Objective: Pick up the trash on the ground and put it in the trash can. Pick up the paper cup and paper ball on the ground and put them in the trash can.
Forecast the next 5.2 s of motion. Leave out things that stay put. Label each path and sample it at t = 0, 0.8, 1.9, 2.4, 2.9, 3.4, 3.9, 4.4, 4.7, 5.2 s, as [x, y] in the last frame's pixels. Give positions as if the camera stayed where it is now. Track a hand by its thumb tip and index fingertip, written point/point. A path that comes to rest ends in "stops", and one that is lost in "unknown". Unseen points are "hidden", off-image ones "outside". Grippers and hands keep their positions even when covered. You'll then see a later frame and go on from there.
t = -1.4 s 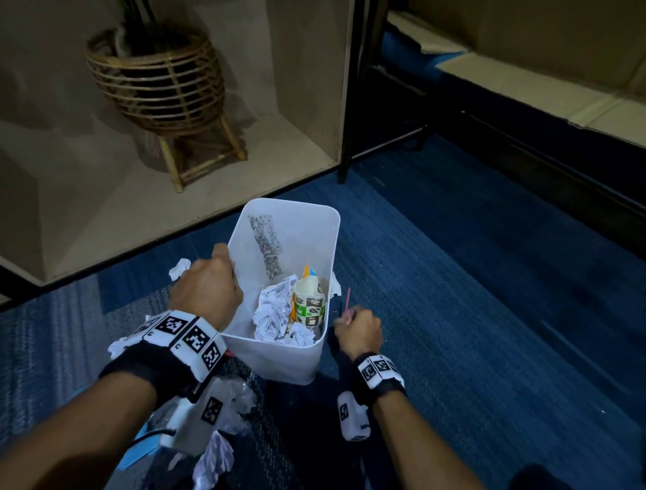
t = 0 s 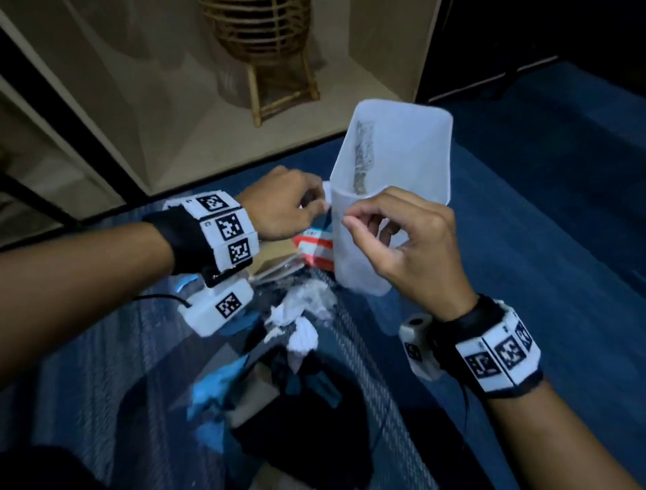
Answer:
polka-dot paper cup: [278, 478] [278, 478] outside [299, 312] [368, 179] [394, 177] hidden hidden hidden hidden
flattened cream paper cup: [252, 396] [252, 396] [252, 396] [252, 396] [248, 406] [263, 388] [287, 309] [293, 280] [359, 164] [387, 201]
large crumpled blue paper: [215, 389] [215, 389] [215, 389] [215, 389] [215, 389] [215, 389] [215, 389] [215, 389] [239, 398] [243, 400]
left hand: [327, 204]/[321, 209] [283, 428]/[281, 428] outside/[293, 465] [305, 347]/[300, 288] [259, 412]/[266, 378] [272, 391]/[262, 368] [291, 313]/[273, 309] [274, 343]/[264, 309] [254, 404]/[253, 376] [248, 407]/[255, 381]
right hand: [352, 215]/[351, 219] [328, 394]/[330, 388] [390, 183]/[395, 185] [294, 346]/[300, 279] [355, 199]/[406, 147] [380, 196]/[424, 140] [292, 297]/[315, 227] [333, 273]/[323, 267] [404, 177]/[396, 178] [417, 177]/[416, 178]

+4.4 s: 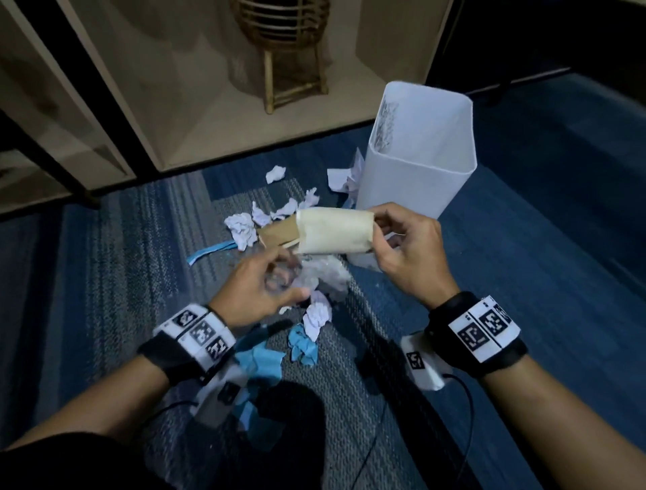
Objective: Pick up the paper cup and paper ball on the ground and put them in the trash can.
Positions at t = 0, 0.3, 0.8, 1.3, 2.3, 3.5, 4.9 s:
flattened cream paper cup: [335, 230] [415, 113] [427, 158] [427, 158] [427, 158] hidden hidden
large crumpled blue paper: [259, 361] [270, 350] [267, 359] [270, 363] [288, 210] [392, 134] [392, 134]
crumpled blue paper wad: [302, 346] [302, 346] [302, 346] [302, 346] [345, 235] [426, 161] [426, 161]
crumpled white paper piece: [317, 315] [317, 315] [317, 315] [317, 315] [317, 315] [317, 315] [345, 230]
torn blue paper sheet: [259, 424] [259, 424] [259, 424] [259, 424] [259, 424] [259, 424] [265, 284]
left hand: [310, 293]/[299, 264] [280, 361]/[277, 336] [269, 368]/[274, 347] [280, 329]/[281, 332] [301, 230]/[291, 210] [343, 238]/[341, 236] [299, 250]/[299, 249]
right hand: [372, 225]/[363, 220] [452, 129]/[446, 130] [457, 136]/[454, 138] [323, 320]/[324, 306] [346, 255]/[351, 231] [339, 302]/[337, 291] [348, 244]/[348, 217]

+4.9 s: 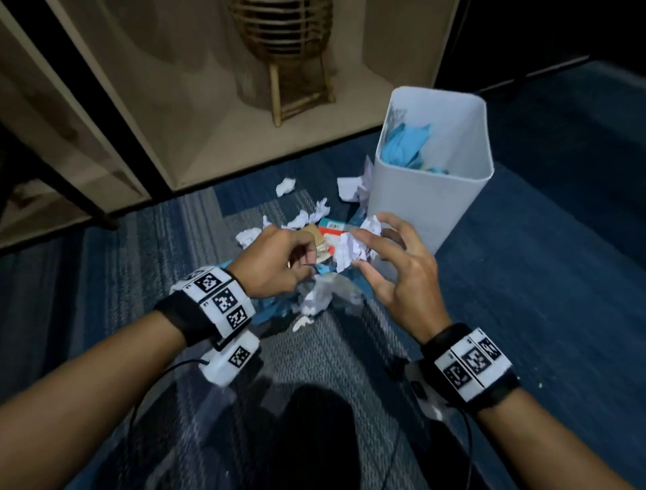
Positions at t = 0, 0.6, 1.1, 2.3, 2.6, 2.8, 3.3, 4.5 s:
crumpled white paper piece: [355, 245] [429, 153] [403, 159] [403, 159] [403, 159] [403, 159] [403, 159] hidden
torn blue paper sheet: [273, 308] [408, 103] [428, 138] [428, 147] [428, 147] [428, 147] [428, 147] hidden
crumpled white paper sheet: [316, 297] [316, 297] [316, 297] [316, 297] [316, 297] [317, 305] [313, 289] [405, 82]
clear plastic wrap: [343, 291] [343, 291] [343, 291] [335, 283] [341, 283] [337, 301] [345, 302] [431, 131]
left hand: [308, 268]/[308, 267] [364, 130]/[362, 126] [422, 127]/[402, 121] [280, 307]/[283, 303] [305, 316]/[304, 296] [314, 314]/[310, 295] [309, 306]/[312, 280] [406, 101]/[406, 74]
right hand: [359, 261]/[357, 233] [442, 145]/[451, 111] [423, 189]/[424, 170] [336, 310]/[329, 289] [349, 305]/[339, 291] [344, 303]/[338, 293] [353, 310]/[352, 294] [428, 140]/[462, 109]

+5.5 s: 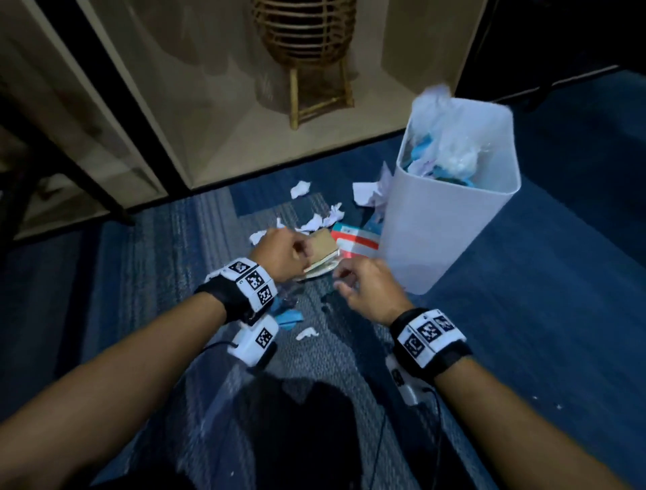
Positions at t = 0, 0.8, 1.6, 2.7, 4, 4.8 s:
short blue paper strip: [288, 318] [288, 320] [421, 137] [443, 168] hidden hidden
tiny white paper scrap: [307, 333] [310, 322] [480, 159] hidden hidden hidden
blue paper ball: [265, 293] [265, 293] [265, 293] [270, 301] [298, 136] [450, 170]
clear plastic cup: [283, 282] [283, 282] [283, 282] [283, 282] [356, 115] [485, 168]
left hand: [305, 261]/[308, 260] [275, 329]/[284, 313] [407, 143]/[401, 144] [275, 280]/[278, 270] [297, 152]/[304, 125] [445, 172]/[419, 180]
right hand: [337, 286]/[335, 283] [317, 326]/[316, 326] [467, 172]/[474, 168] [320, 276]/[320, 270] [338, 151]/[375, 109] [473, 171]/[469, 184]

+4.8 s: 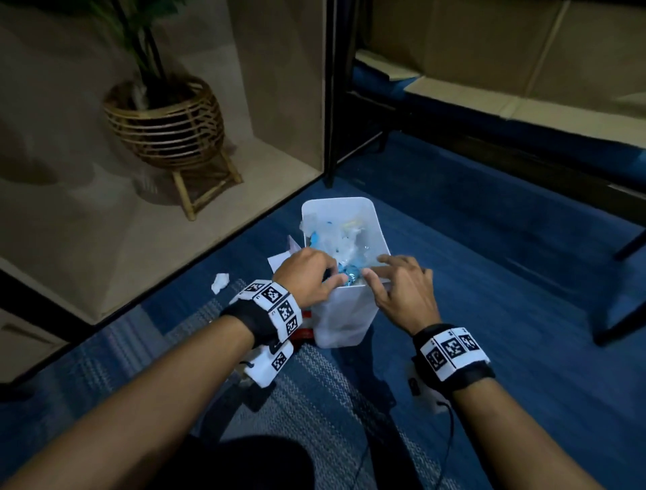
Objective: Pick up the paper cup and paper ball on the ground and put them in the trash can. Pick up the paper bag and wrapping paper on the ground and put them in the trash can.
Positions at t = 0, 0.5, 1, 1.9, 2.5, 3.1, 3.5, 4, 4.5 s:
blue paper ball: [349, 274] [338, 273] [327, 273] stops
brown paper bag: [259, 349] [259, 349] [256, 351] [241, 308] [355, 202] [340, 236] [350, 242] [334, 239] [334, 239]
left hand: [346, 278]/[329, 285] [285, 249]/[291, 243] [239, 344]/[240, 335] [223, 319]/[210, 312] [337, 227]/[316, 170] [334, 258]/[357, 239] [339, 257]/[363, 235] [258, 261]/[266, 240] [218, 382]/[204, 369]
right hand: [365, 271]/[365, 274] [291, 269]/[291, 258] [266, 343]/[268, 332] [255, 310]/[254, 309] [364, 213]/[388, 171] [341, 270]/[338, 257] [348, 262]/[345, 256] [262, 263]/[257, 252] [248, 357]/[239, 352]

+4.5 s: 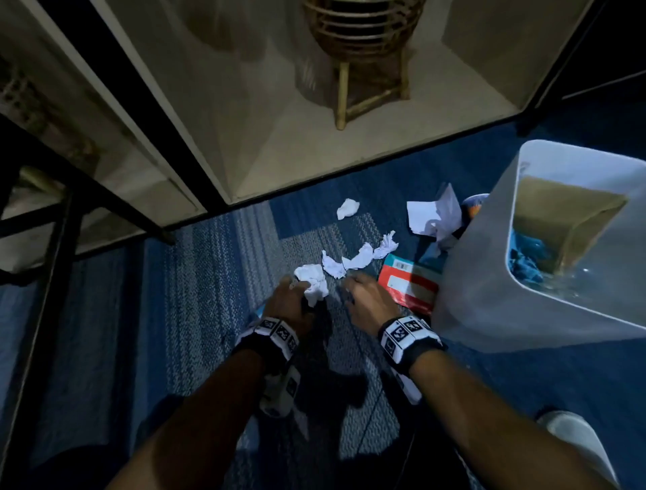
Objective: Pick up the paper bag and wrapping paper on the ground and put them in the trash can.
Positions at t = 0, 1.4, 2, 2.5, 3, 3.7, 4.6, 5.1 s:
large white paper ball: [312, 282] [520, 145] [540, 255] [547, 270] [547, 270] [547, 270] [547, 270] hidden
small white paper wad: [332, 266] [638, 233] [606, 271] [591, 263] [591, 263] [591, 263] hidden hidden
twisted white paper: [369, 253] [369, 253] [369, 253] [369, 253] [376, 251] [396, 247] [623, 269] [623, 269]
long blue paper strip: [259, 310] [259, 310] [259, 310] [284, 303] [301, 297] [338, 237] outside [601, 218]
left hand: [317, 313]/[307, 291] [543, 176]/[519, 113] [558, 272]/[547, 266] [319, 267]/[321, 268] [298, 315]/[290, 311] [331, 251]/[341, 242] [577, 220]/[607, 198] [539, 196]/[541, 197]
right hand: [355, 304]/[346, 293] [635, 251]/outside [614, 265]/[614, 253] [371, 285]/[370, 281] [359, 282]/[353, 255] [397, 256]/[407, 235] outside [609, 220]/[611, 215]

